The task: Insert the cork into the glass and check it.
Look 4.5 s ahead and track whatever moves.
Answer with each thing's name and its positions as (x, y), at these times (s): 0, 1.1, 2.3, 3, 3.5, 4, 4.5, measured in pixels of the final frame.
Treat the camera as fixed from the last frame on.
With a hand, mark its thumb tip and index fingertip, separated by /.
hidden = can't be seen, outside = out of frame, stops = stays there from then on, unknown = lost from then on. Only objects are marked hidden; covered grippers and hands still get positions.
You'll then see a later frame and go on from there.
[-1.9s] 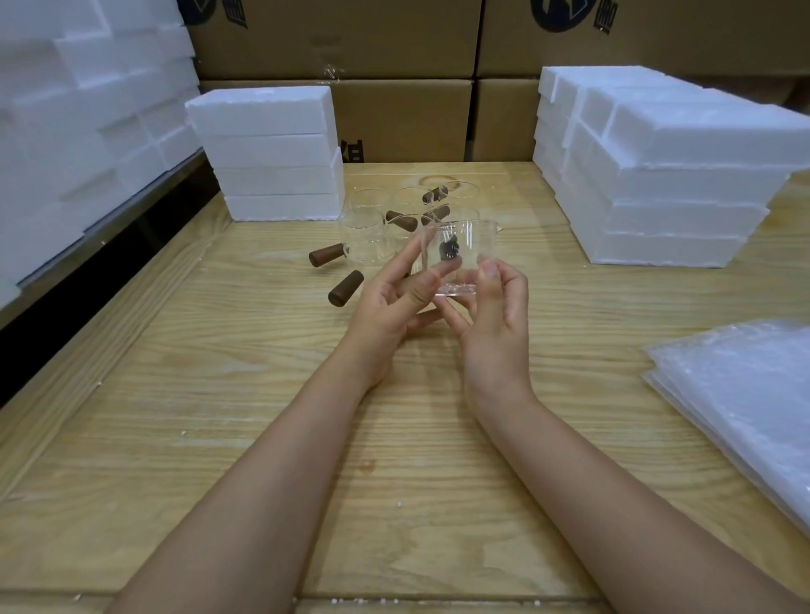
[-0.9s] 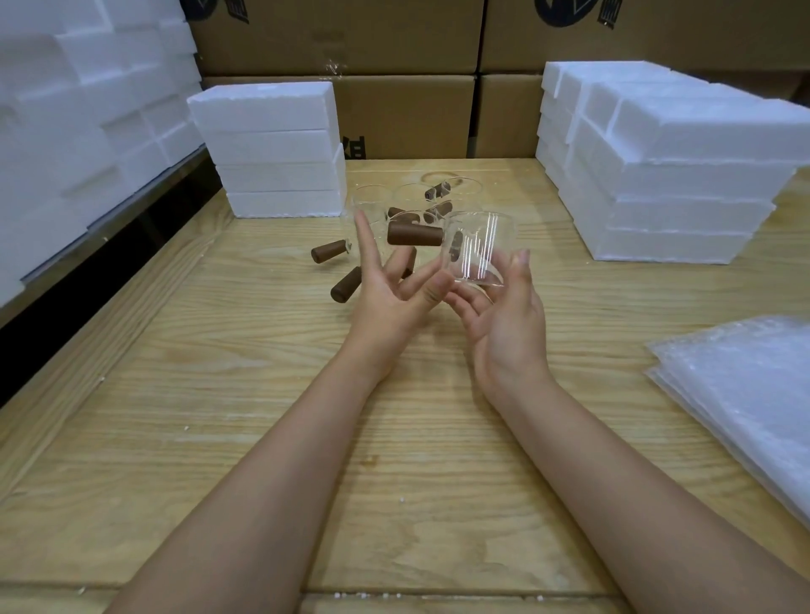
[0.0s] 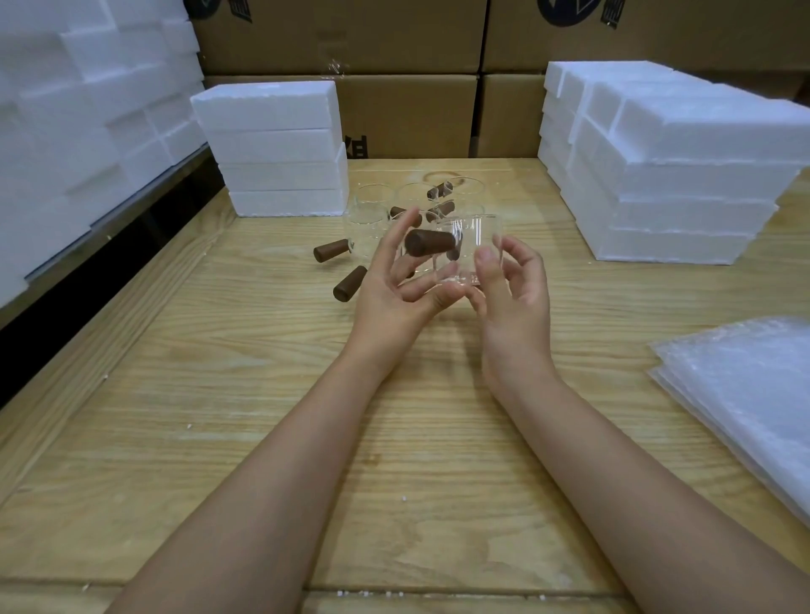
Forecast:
clear glass cup with brown wooden handle: (467, 251) (441, 249) (463, 276) (451, 280) (432, 283) (459, 275) (441, 278)
left hand: (465, 284)/(419, 209) (457, 261)/(402, 209) (479, 312)/(449, 248) (447, 264)/(468, 275) (412, 242)/(465, 277) (465, 304)/(456, 253) (467, 321)/(430, 255)
right hand: (475, 249)/(490, 238) (466, 258)/(459, 244) (550, 243)/(515, 272) (476, 248)/(507, 259) (447, 272)/(450, 261) (502, 246)/(511, 266) (510, 266)/(488, 273)

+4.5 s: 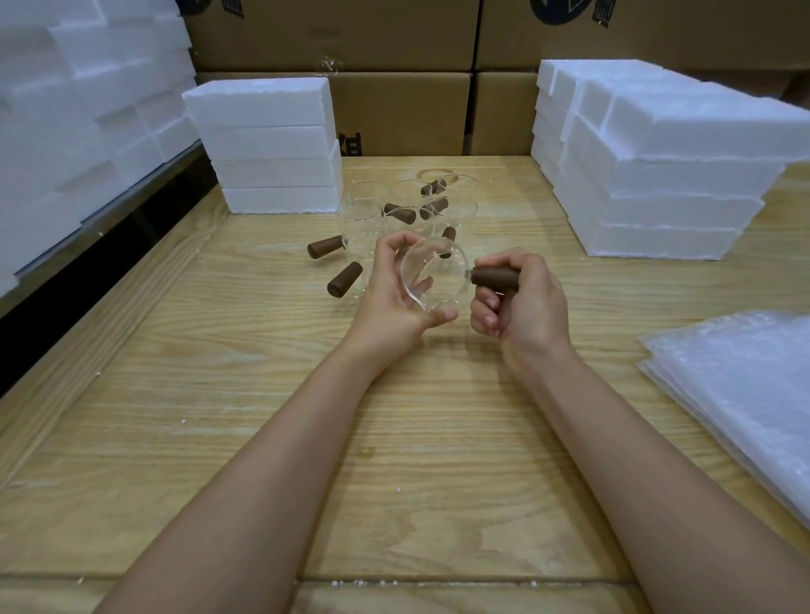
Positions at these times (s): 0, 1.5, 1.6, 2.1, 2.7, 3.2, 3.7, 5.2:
clear glass cup with brown wooden handle: (434, 273) (435, 265) (439, 264) (448, 266) (454, 278) (434, 282) (450, 279) (443, 284)
left hand: (460, 316)/(424, 251) (424, 271)/(441, 262) (430, 270)/(439, 249) (463, 296)/(438, 243) (463, 322)/(445, 242) (447, 308)/(427, 244) (453, 318)/(445, 241) (450, 311)/(430, 247)
right hand: (502, 261)/(481, 268) (494, 224)/(445, 229) (496, 223)/(452, 234) (511, 252)/(499, 255) (508, 275)/(502, 271) (505, 271)/(490, 270) (503, 277)/(491, 276) (505, 268)/(493, 270)

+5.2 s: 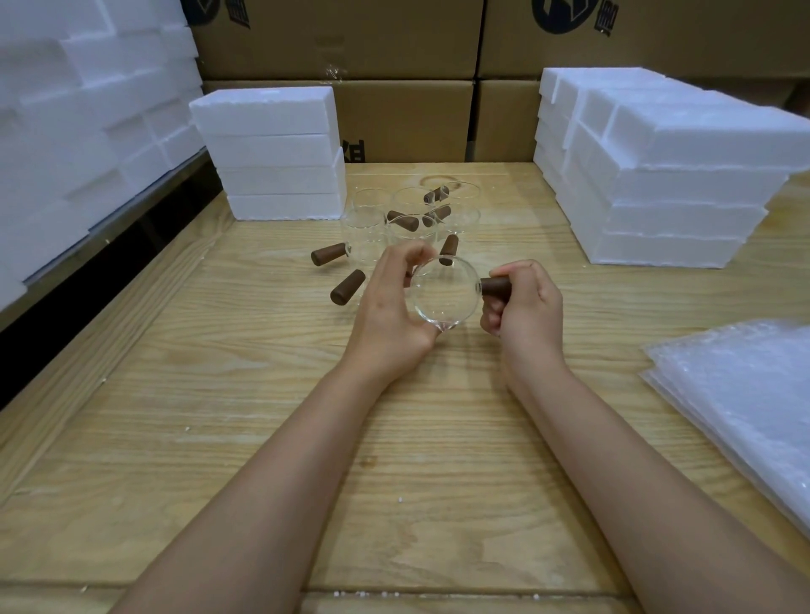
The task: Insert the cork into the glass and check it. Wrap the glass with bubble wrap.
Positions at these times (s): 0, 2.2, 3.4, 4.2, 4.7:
clear glass cup with brown wooden handle: (445, 292) (452, 307) stops
bubble wrap bag: (749, 396) (749, 396) (489, 279) (507, 258) (513, 258)
left hand: (453, 319)/(433, 256) (463, 338)/(441, 274) (450, 273)/(453, 258) (446, 250)/(459, 224) (460, 276)/(467, 218)

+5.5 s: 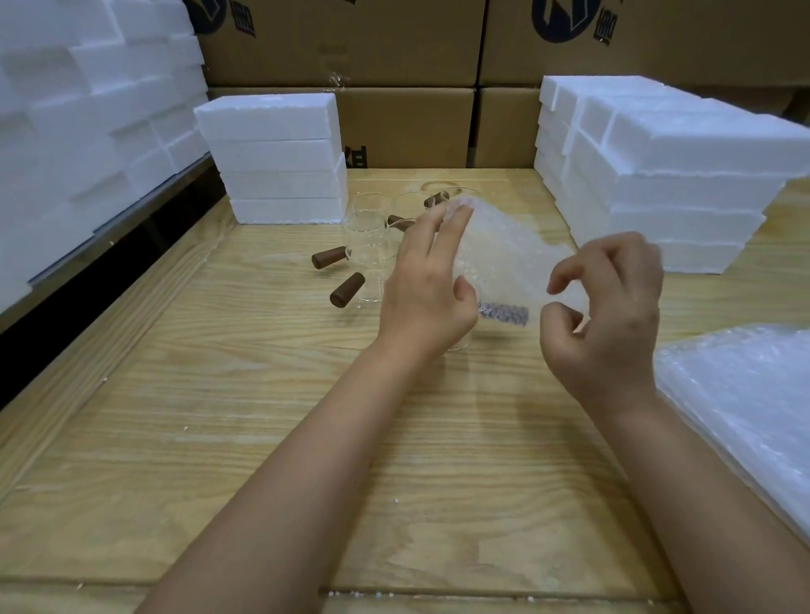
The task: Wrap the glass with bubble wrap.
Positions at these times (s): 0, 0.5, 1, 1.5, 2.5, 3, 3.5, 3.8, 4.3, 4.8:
clear glass cup with brown wooden handle: (451, 318) (451, 318) (471, 337) (511, 253) (551, 263) (516, 278) (499, 269) (498, 273) (471, 291) (467, 296)
bubble wrap bag: (513, 260) (497, 225) (499, 236) (500, 236) (561, 263) (575, 272) (541, 260) (547, 267) (521, 268) (499, 281)
left hand: (454, 279)/(462, 210) (459, 255)/(435, 166) (444, 266)/(440, 172) (459, 275)/(467, 181) (465, 223)/(422, 187) (530, 302)/(502, 265) (514, 258)/(497, 250) (514, 280)/(509, 263) (507, 288)/(494, 250) (495, 273)/(495, 260)
right hand: (570, 303)/(548, 292) (520, 306)/(520, 283) (524, 313)/(517, 310) (575, 254)/(575, 241) (595, 252)/(597, 234) (604, 274)/(610, 264) (512, 342)/(516, 306) (524, 324)/(534, 321) (541, 266)/(538, 306) (493, 307)/(480, 288)

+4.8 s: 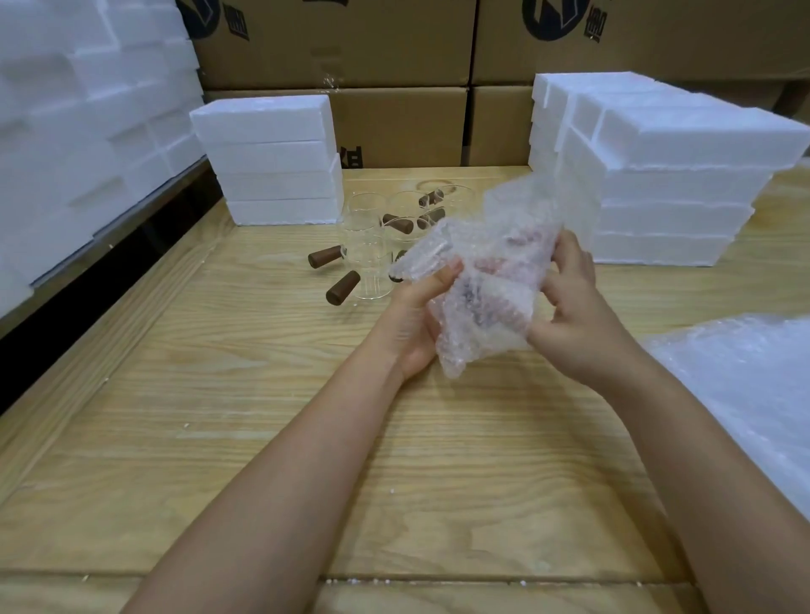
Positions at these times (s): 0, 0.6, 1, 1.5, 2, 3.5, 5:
clear glass cup with brown wooden handle: (458, 291) (439, 282) (430, 264) (573, 295) (499, 314) (493, 300) (464, 292)
bubble wrap bag: (491, 276) (486, 258) (490, 228) (546, 235) (518, 258) (493, 295) (474, 288)
left hand: (484, 267)/(487, 255) (446, 249)/(473, 252) (455, 248)/(472, 238) (483, 276)/(475, 271) (468, 305)/(477, 287) (481, 303)/(495, 257) (457, 292)/(447, 261)
right hand: (485, 301)/(471, 282) (555, 274)/(559, 280) (543, 243)/(506, 239) (556, 244)/(568, 241) (527, 252)/(540, 250) (493, 297)/(499, 243) (515, 275)/(515, 271)

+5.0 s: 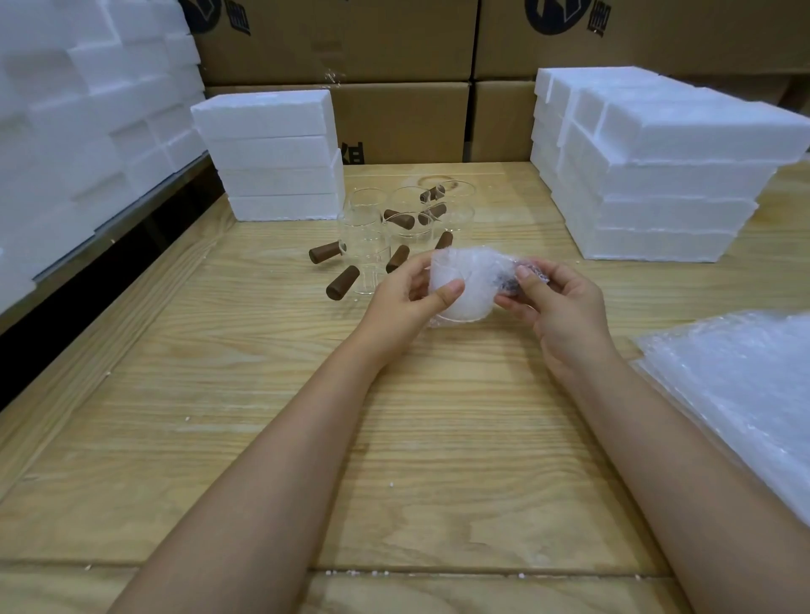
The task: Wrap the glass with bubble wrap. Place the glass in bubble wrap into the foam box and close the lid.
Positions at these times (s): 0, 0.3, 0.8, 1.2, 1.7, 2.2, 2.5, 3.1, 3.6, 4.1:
clear glass cup with brown wooden handle: (464, 286) (470, 283) (481, 271) stops
bubble wrap bag: (475, 282) (480, 279) (489, 265) stops
white foam box half: (700, 132) (700, 132) (700, 132) (700, 132) (580, 169) (413, 221) (276, 263) (297, 287) (495, 338) (484, 377)
white foam box half: (681, 178) (681, 178) (681, 178) (681, 178) (575, 221) (416, 283) (277, 338) (257, 356) stops
left hand: (458, 286)/(448, 256) (463, 293)/(468, 275) (497, 258)/(491, 215) unknown
right hand: (516, 270)/(516, 266) (524, 266)/(521, 251) (629, 218)/(633, 208) unknown

